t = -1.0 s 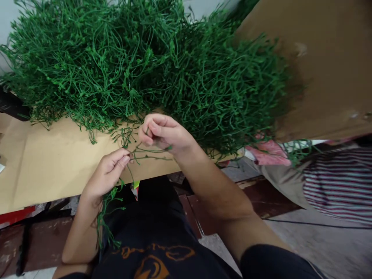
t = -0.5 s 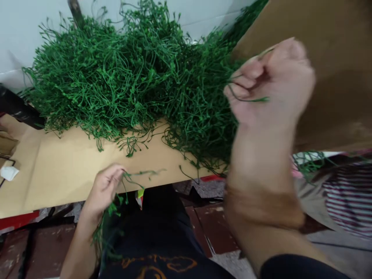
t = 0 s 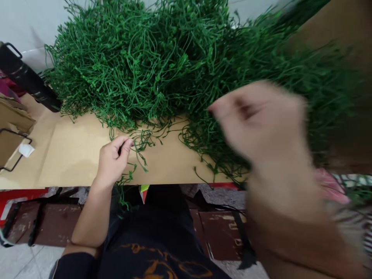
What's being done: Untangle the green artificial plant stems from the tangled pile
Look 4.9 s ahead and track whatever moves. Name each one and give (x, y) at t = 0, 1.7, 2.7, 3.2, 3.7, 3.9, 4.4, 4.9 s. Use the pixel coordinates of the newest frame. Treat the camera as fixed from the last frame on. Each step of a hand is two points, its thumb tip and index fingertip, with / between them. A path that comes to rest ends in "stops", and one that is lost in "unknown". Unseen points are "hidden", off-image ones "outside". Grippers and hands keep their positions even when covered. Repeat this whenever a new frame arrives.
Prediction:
small tangled bunch of green plant stems: (130, 164) (145, 153) (135, 153) (138, 146) (143, 145) (135, 145) (139, 147) (146, 142)
left hand: (130, 142)/(131, 148) (137, 141)/(143, 131) (124, 136)/(124, 132) (117, 134)/(116, 133) (121, 134)/(124, 132) (121, 135)/(123, 134) (98, 126)/(102, 128) (102, 135)/(100, 129)
right hand: (215, 110)/(206, 131) (171, 131)/(174, 134) (142, 151)/(144, 150) unknown

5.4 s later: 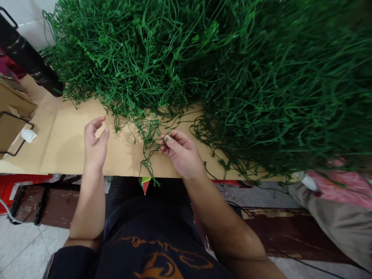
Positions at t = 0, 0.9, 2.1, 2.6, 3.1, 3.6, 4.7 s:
small tangled bunch of green plant stems: (149, 142) (143, 138) (142, 136) (144, 143) (141, 143) (143, 142) (131, 138)
left hand: (109, 128)/(107, 121) (137, 144)/(135, 143) (134, 131)/(129, 140) (137, 136)/(134, 142) (138, 136)/(131, 137) (146, 140)/(140, 137) (118, 133)/(115, 135)
right hand: (165, 138)/(168, 138) (165, 142)/(165, 130) (158, 145)/(155, 141) (148, 141)/(151, 140) (169, 130)/(166, 134) (144, 147)/(150, 139) (196, 126)/(190, 134)

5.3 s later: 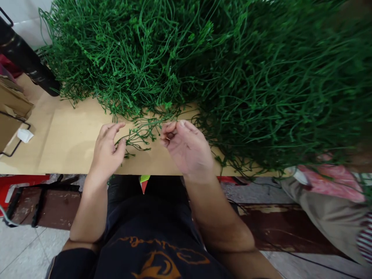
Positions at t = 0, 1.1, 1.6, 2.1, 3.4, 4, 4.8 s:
small tangled bunch of green plant stems: (137, 136) (140, 155) (128, 160) (127, 154) (139, 143) (128, 153) (132, 150)
left hand: (125, 139)/(128, 127) (150, 139)/(152, 147) (125, 136)/(119, 152) (110, 115)/(114, 128) (104, 122)/(109, 118) (131, 143)/(132, 137) (137, 148)/(135, 137)

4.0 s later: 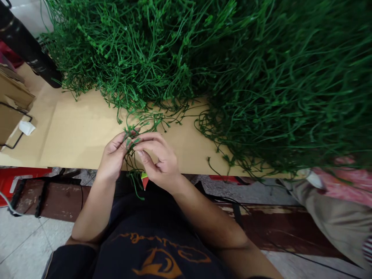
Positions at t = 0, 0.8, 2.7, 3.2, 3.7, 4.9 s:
small tangled bunch of green plant stems: (132, 149) (136, 146) (139, 159) (130, 148) (136, 146) (142, 150)
left hand: (135, 138)/(137, 132) (141, 144)/(140, 132) (138, 149)/(137, 155) (132, 141)/(135, 145) (140, 139)/(142, 144) (148, 143)/(146, 152)
right hand: (142, 152)/(135, 153) (151, 136)/(149, 140) (183, 113)/(192, 130) unknown

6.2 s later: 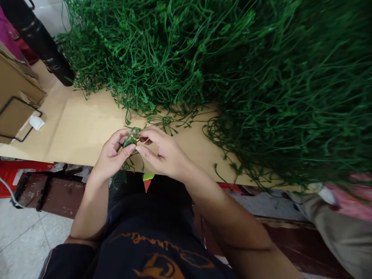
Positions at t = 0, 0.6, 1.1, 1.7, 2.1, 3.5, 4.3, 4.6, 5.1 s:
small tangled bunch of green plant stems: (130, 147) (138, 147) (140, 146) (142, 146) (144, 147) (133, 153) (154, 146) stops
left hand: (136, 147)/(136, 135) (138, 140)/(136, 150) (140, 142)/(132, 152) (143, 142)/(137, 152) (145, 144)/(139, 155) (131, 138)/(130, 151) (168, 147)/(165, 149) (162, 142)/(157, 143) (170, 145)/(162, 147)
right hand: (136, 150)/(135, 144) (153, 135)/(154, 143) (138, 160)/(148, 144) (142, 154)/(151, 141) (143, 151)/(151, 149) (270, 89)/(240, 119) (163, 138)/(166, 147) (166, 136)/(164, 139) (167, 136)/(164, 137)

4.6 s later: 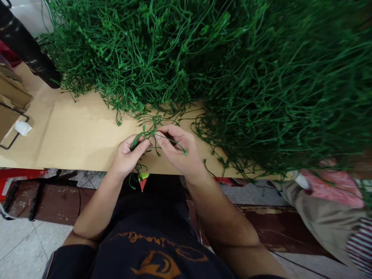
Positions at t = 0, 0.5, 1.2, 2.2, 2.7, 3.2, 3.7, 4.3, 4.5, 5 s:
small tangled bunch of green plant stems: (143, 146) (144, 146) (143, 151) (141, 146) (129, 152) (127, 146) (126, 146) (126, 146) (124, 147) (127, 143)
left hand: (152, 142)/(148, 143) (159, 144)/(152, 147) (157, 146)/(152, 145) (151, 143)/(147, 143) (126, 129)/(134, 137) (115, 119)/(136, 121) (121, 126)/(136, 123) (117, 125)/(132, 117) stops
right hand: (155, 136)/(154, 138) (156, 136)/(154, 137) (160, 134)/(158, 140) (162, 137)/(162, 131) (210, 109)/(206, 117) (156, 141)/(152, 140) (129, 146)/(129, 143) (129, 147)/(128, 149) (128, 148)/(128, 147) (140, 147)/(134, 142)

